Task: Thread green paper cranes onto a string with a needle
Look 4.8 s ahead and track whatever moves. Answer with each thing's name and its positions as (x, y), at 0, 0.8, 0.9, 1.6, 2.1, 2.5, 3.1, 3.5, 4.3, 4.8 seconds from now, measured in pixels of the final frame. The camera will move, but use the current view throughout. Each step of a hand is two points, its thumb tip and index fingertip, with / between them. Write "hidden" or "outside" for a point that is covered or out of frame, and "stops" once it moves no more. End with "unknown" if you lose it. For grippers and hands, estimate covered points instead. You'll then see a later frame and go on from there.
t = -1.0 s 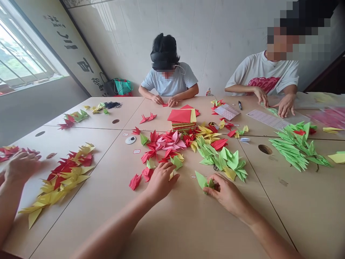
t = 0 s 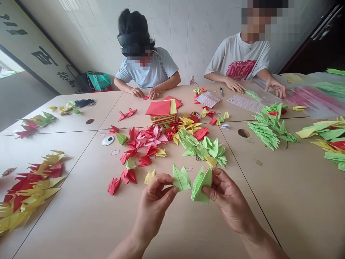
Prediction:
stack of green paper cranes: (202, 186) (203, 176) (203, 177) (203, 177) (203, 179) (196, 179) (204, 175) (194, 192) (200, 179) (203, 178)
bunch of green paper cranes: (191, 145) (191, 145) (191, 144) (182, 162) (170, 157) (194, 197) (205, 210) stops
left hand: (176, 187)/(173, 182) (183, 148)/(192, 141) (183, 148)/(189, 145) (177, 153)/(183, 152) (178, 160)/(177, 157) (195, 175)/(191, 181) (183, 168)/(179, 166) (189, 175)/(187, 173) (184, 191)/(184, 175) (183, 193)/(185, 178)
right hand: (203, 185)/(202, 175) (204, 174)/(202, 164) (204, 175)/(201, 164) (203, 176)/(200, 171) (204, 179)/(200, 178) (202, 185)/(192, 179) (209, 178)/(204, 179) (197, 192)/(194, 192) (202, 181)/(200, 184) (204, 189)/(201, 183)

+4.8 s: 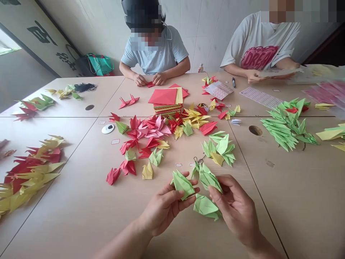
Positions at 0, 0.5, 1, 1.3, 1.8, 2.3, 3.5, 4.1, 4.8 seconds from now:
stack of green paper cranes: (209, 178) (181, 189) (175, 186) (167, 181) (170, 180) (175, 184) (183, 190) (167, 176) (173, 179)
green paper crane: (156, 157) (156, 157) (156, 157) (160, 151) (173, 178) hidden hidden hidden hidden
left hand: (185, 191)/(188, 175) (187, 193)/(190, 181) (182, 187)/(182, 180) (174, 179)/(172, 173) (182, 200)/(180, 176) (177, 189)/(185, 177) (177, 177)/(191, 180) (176, 178)/(176, 170) (181, 183)/(179, 174)
right hand: (209, 189)/(206, 182) (186, 210)/(180, 197) (164, 161)/(162, 155) (165, 153)/(162, 151) (167, 175)/(165, 168) (187, 178)/(186, 163) (191, 192)/(195, 199) (199, 176)/(202, 169) (196, 178)/(194, 181)

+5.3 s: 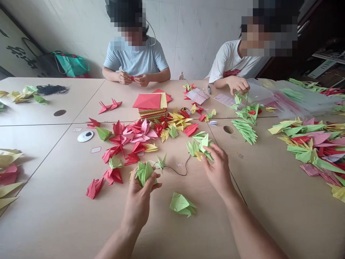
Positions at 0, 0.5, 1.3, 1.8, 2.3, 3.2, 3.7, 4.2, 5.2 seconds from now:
stack of green paper cranes: (144, 173) (153, 175) (164, 188) (162, 182) (171, 186) (160, 177) (163, 182) (161, 180) (172, 187)
bunch of green paper cranes: (203, 144) (195, 152) (179, 193) (181, 192) (173, 188) hidden hidden hidden hidden
green paper crane: hidden (192, 133) (192, 133) (192, 133) (192, 133) (194, 132) (170, 186) (179, 192) hidden
left hand: (156, 172)/(151, 167) (163, 177)/(159, 173) (174, 198)/(173, 183) (175, 188)/(172, 178) (178, 199)/(178, 177) (164, 177)/(165, 171) (169, 182)/(167, 173) (172, 188)/(168, 175) (168, 183)/(175, 181)
right hand: (200, 157)/(199, 150) (202, 164)/(197, 156) (180, 195)/(175, 184) (185, 187)/(184, 187) (176, 186)/(177, 188) (198, 133)/(195, 129) (176, 172)/(175, 172) (183, 175)/(182, 167) (181, 190)/(182, 191)

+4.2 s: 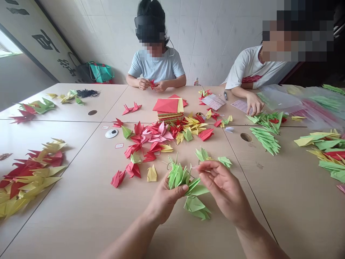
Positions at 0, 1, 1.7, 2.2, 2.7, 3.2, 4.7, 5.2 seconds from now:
stack of green paper cranes: (178, 177) (189, 183) (190, 184) (193, 182) (189, 185) (190, 183) (191, 185) (222, 138)
left hand: (188, 185)/(184, 174) (185, 181)/(191, 180) (183, 179)/(191, 177) (185, 179)/(189, 173) (196, 197)/(192, 175) (188, 191)/(188, 172) (189, 184)/(191, 190) (184, 177)/(187, 178)
right hand: (201, 173)/(200, 166) (197, 188)/(198, 189) (197, 182)/(198, 185) (205, 179)/(206, 179) (194, 184)/(195, 182) (191, 187)/(187, 183) (191, 188)/(193, 196) (221, 136)/(222, 135)

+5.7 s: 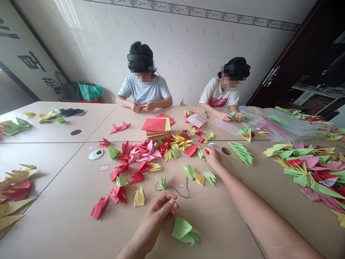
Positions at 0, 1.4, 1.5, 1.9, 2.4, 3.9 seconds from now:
green paper crane with black string: (162, 182) (162, 182) (162, 182) (162, 182) (158, 181) (164, 194)
green paper crane: (175, 152) (175, 152) (175, 152) (175, 154) (177, 195) (183, 204)
green paper crane: (210, 178) (210, 178) (210, 178) (210, 178) (210, 178) (214, 170)
left hand: (174, 198)/(177, 199) (175, 198)/(177, 200) (175, 198)/(177, 200) (168, 192)/(167, 194) (164, 198)/(167, 187) (168, 189)/(164, 185)
right hand: (201, 149)/(201, 146) (197, 144)/(196, 139) (188, 148)/(187, 144) (175, 154)/(176, 151) (181, 195)/(184, 200) (213, 179)/(211, 177)

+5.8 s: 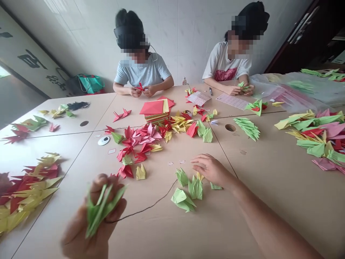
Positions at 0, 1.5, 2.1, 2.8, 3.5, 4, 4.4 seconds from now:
green paper crane with black string: (102, 206) (136, 185) (147, 178) (128, 130) (146, 124) (159, 130) (161, 132)
thin metal needle: hidden hidden hidden (193, 150) (210, 155) (182, 158) (183, 163)
left hand: (88, 206)/(100, 184) (135, 183)/(137, 174) (146, 207)/(143, 152) (144, 151)/(134, 124) (144, 162)/(139, 119) (152, 175)/(152, 117) (160, 166)/(148, 116)
right hand: (192, 166)/(188, 165) (169, 153)/(171, 149) (173, 192)/(164, 172) (197, 154)/(191, 152) (192, 163)/(191, 162) (182, 163)/(173, 156) (185, 165)/(174, 162)

